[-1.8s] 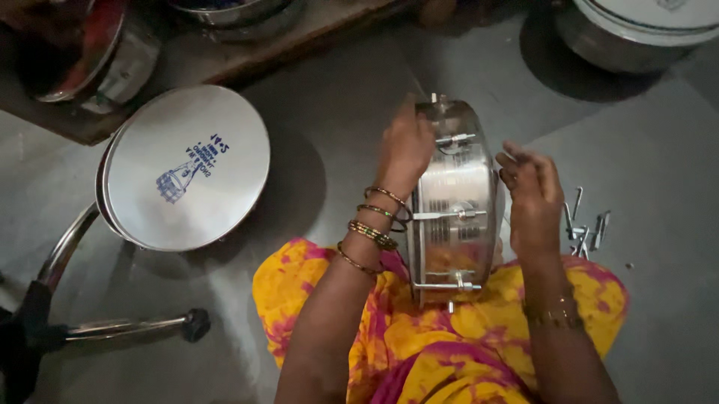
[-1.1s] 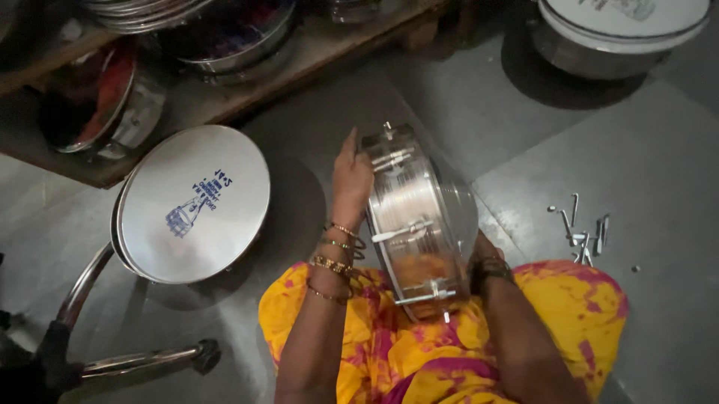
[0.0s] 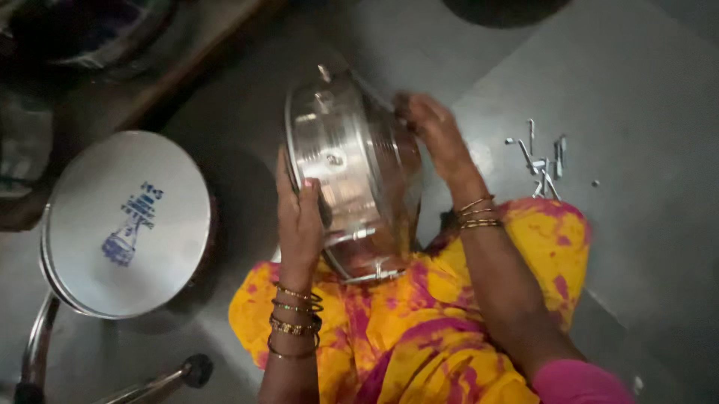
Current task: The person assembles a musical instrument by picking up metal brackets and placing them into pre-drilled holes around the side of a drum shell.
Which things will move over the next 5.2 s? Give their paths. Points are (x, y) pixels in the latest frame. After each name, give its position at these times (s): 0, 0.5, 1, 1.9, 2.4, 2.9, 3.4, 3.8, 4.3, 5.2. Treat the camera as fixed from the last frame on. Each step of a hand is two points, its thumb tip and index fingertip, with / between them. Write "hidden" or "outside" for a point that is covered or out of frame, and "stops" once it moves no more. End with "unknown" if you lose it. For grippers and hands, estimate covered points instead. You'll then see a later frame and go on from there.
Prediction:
steel drum shell: (351, 177) (346, 178) (352, 177) (345, 185) (349, 178) (342, 181) (336, 192) stops
hooked metal tension rod: (531, 136) (531, 136) (531, 136) (522, 131) (333, 187) (265, 202) (247, 206) (325, 169) (318, 175) (314, 183)
left hand: (310, 181)/(285, 147) (302, 166)/(274, 139) (299, 169)/(275, 139) (291, 165)/(266, 137) (306, 176)/(281, 152) (305, 174)/(275, 144) (299, 178)/(271, 145) (299, 182)/(271, 150) (355, 201)/(280, 148) (308, 194)/(280, 156)
right hand: (415, 102)/(400, 94) (576, 121)/(571, 107) (537, 153)/(539, 152) (530, 136)/(533, 134) (385, 167)/(382, 145) (336, 181)/(327, 162) (310, 175)/(283, 165) (373, 138)/(376, 122) (374, 159)/(371, 154) (366, 161)/(366, 154)

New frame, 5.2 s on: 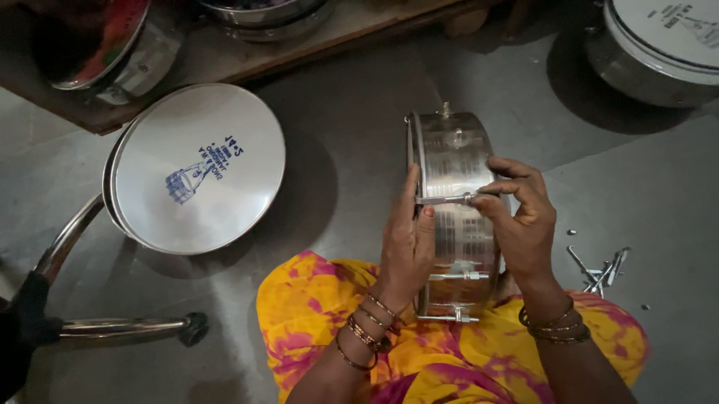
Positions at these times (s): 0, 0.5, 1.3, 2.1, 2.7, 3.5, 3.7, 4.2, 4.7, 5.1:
steel drum shell: (454, 215) (454, 216) (453, 213) (455, 216) (464, 209) (475, 212) (468, 212) (446, 206) (447, 198) (447, 199)
small metal nut: (571, 232) (571, 232) (571, 232) (571, 232) (571, 232) (603, 188) (616, 172) (483, 193) stops
left hand: (429, 207)/(413, 165) (432, 211)/(401, 166) (429, 210)/(393, 166) (433, 208)/(405, 166) (434, 205)/(407, 166) (438, 205)/(419, 163) (432, 208)/(408, 165) (423, 207)/(395, 167) stops
right hand: (478, 199)/(482, 192) (481, 197)/(483, 193) (475, 204)/(476, 193) (476, 196)/(475, 187) (683, 213)/(678, 204) (597, 216)/(596, 212) (616, 182)/(615, 166) (485, 202)/(480, 187) (487, 200)/(480, 185) (487, 200)/(479, 194)

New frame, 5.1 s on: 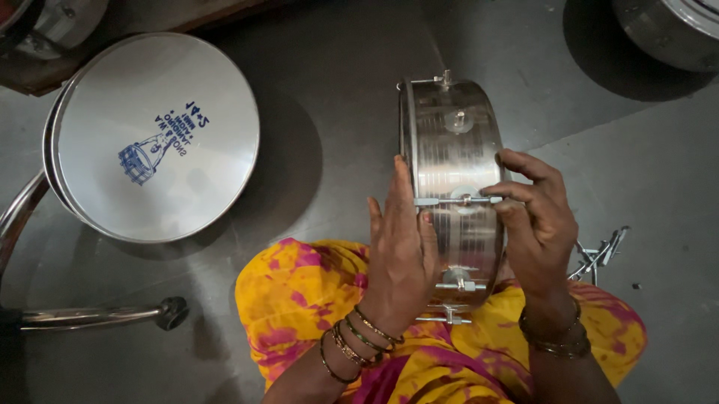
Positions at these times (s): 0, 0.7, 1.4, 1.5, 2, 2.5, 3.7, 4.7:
steel drum shell: (453, 199) (455, 201) (456, 210) stops
right hand: (498, 198)/(489, 189) (491, 198)/(491, 188) (486, 201)/(488, 189) (487, 199)/(487, 187) (492, 209)/(499, 187) (495, 201)/(490, 188) (556, 246)/(498, 193) (554, 223)/(489, 183)

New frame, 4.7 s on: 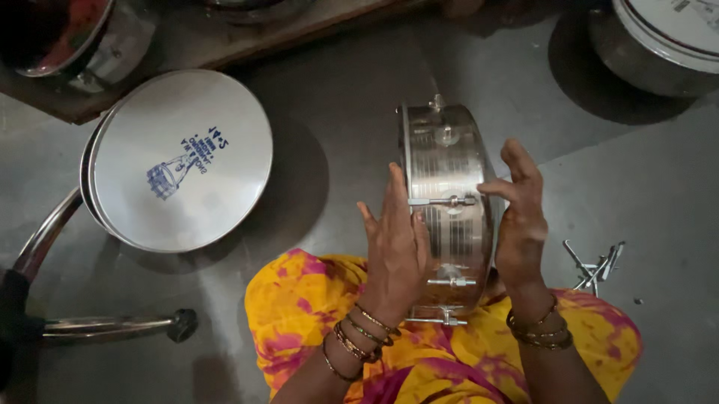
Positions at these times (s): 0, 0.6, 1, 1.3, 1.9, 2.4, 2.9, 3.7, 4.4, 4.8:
left hand: (417, 213)/(389, 167) (417, 214)/(391, 167) (420, 212)/(392, 166) (420, 213)/(392, 166) (421, 213)/(394, 167) (418, 215)/(390, 167) (419, 217)/(382, 169) (416, 224)/(386, 175) (427, 226)/(395, 177) (430, 231)/(399, 180)
right hand: (530, 216)/(476, 186) (531, 216)/(477, 192) (515, 218)/(468, 187) (521, 217)/(471, 182) (472, 205)/(471, 187) (466, 206)/(466, 188) (464, 207)/(467, 187) (460, 215)/(465, 200) (465, 217)/(471, 203) (472, 215)/(475, 206)

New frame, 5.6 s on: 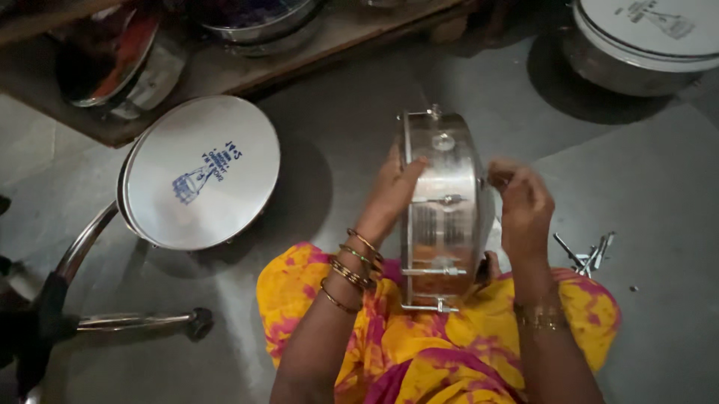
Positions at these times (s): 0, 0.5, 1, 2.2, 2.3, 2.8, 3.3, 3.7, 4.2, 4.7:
steel drum shell: (446, 211) (444, 216) (444, 206) (439, 194) (436, 194) (434, 190) (455, 188) (454, 184) (464, 183) (457, 187)
hooked metal tension rod: (438, 201) (437, 212) (429, 264) (442, 271) (435, 265) (428, 255) (448, 257) (449, 259) (464, 253) (456, 254)
hooked metal tension rod: hidden hidden hidden hidden hidden hidden hidden (555, 276) (547, 269) (577, 193)
small metal nut: (456, 199) (455, 210) (446, 265) (459, 269) (451, 263) (442, 251) (461, 255) (464, 258) (479, 252) (474, 253)
small metal nut: (634, 288) (634, 288) (634, 288) (634, 288) (634, 288) (634, 288) (616, 260) (603, 238) hidden hidden
bunch of metal hook rods: (588, 256) (588, 256) (588, 256) (588, 256) (588, 256) (588, 256) (562, 221) (539, 215) stops
left hand: (426, 156)/(411, 129) (416, 172)/(390, 145) (412, 212)/(395, 168) (420, 210)/(391, 174) (414, 203)/(387, 171) (409, 190)/(381, 165) (430, 188)/(405, 162) (431, 187)/(405, 159) (445, 187)/(417, 150) (444, 189)/(414, 152)
right hand: (507, 177)/(499, 177) (448, 212)/(444, 215) (466, 205)/(461, 207) (693, 176)/(683, 168) outside (613, 295)/(656, 298) (528, 239)/(552, 220) (592, 246)/(594, 240) (542, 284)/(551, 283) (590, 202)/(593, 192)

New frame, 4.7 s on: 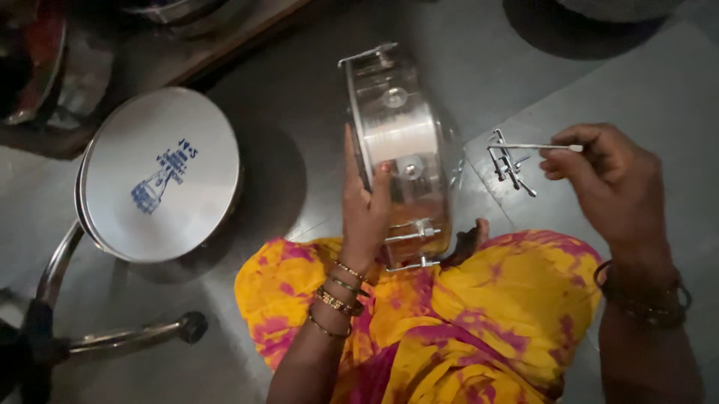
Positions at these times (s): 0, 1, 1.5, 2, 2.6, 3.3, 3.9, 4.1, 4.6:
steel drum shell: (402, 159) (391, 167) (384, 166) (376, 167) (385, 164) (385, 168) (390, 163) (382, 164) (394, 163)
hooked metal tension rod: (410, 235) (406, 247) (399, 246) (396, 244) (407, 241) (404, 244) (404, 241) (399, 240) (410, 243)
hooked metal tension rod: (536, 147) (376, 193) (384, 182) (405, 173) (383, 179) (385, 180) (382, 180) (378, 180) (388, 183)
small metal nut: (429, 231) hidden hidden (412, 241) (423, 236) (421, 239) (419, 237) (416, 237) (426, 239)
left hand: (385, 165)/(348, 125) (383, 178)/(347, 136) (374, 176)/(339, 136) (361, 186)/(331, 135) (410, 188)/(322, 142) (369, 181)/(326, 141) (369, 175)/(329, 133) (364, 175)/(324, 136) (392, 186)/(334, 142)
right hand: (555, 154)/(557, 141) (428, 186)/(399, 175) (427, 168)/(416, 159) (435, 162)/(434, 148) (421, 168)/(418, 159) (426, 172)/(425, 159) (418, 121)/(431, 82) (424, 172)/(424, 133) (425, 169)/(424, 160)

